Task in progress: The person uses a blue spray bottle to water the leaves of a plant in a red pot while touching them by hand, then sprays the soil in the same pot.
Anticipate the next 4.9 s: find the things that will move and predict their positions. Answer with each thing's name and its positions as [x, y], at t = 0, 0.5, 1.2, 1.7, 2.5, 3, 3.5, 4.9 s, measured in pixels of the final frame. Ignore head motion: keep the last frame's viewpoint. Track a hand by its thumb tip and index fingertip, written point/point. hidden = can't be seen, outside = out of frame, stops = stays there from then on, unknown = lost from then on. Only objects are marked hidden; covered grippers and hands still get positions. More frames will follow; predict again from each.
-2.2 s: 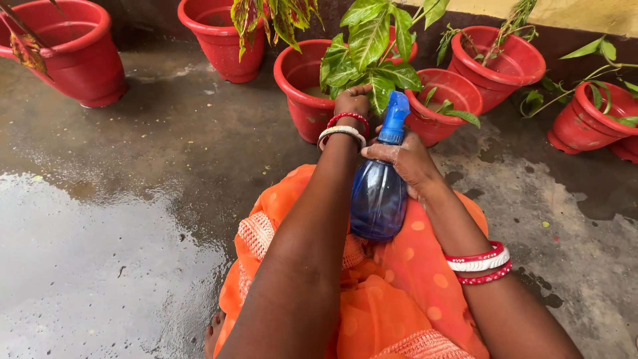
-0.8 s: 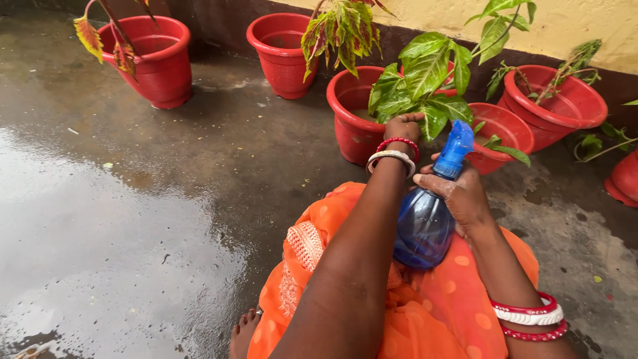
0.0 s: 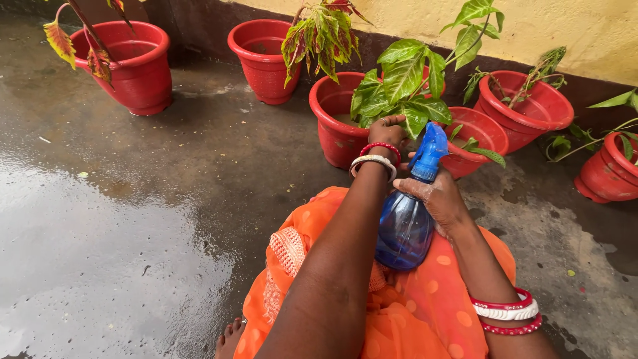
left hand: [404, 132]/[405, 118] [400, 133]/[407, 118] [407, 127]/[406, 113] [407, 129]/[405, 114] [412, 124]/[413, 107] stops

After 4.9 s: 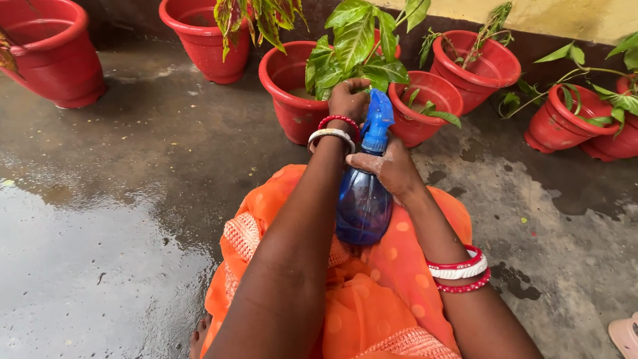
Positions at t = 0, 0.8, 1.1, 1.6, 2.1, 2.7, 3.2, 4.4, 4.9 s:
left hand: [366, 96]/[367, 82] [362, 89]/[350, 75] [364, 86]/[359, 77] [369, 95]/[356, 79] [367, 100]/[360, 81] [363, 100]/[364, 81] stops

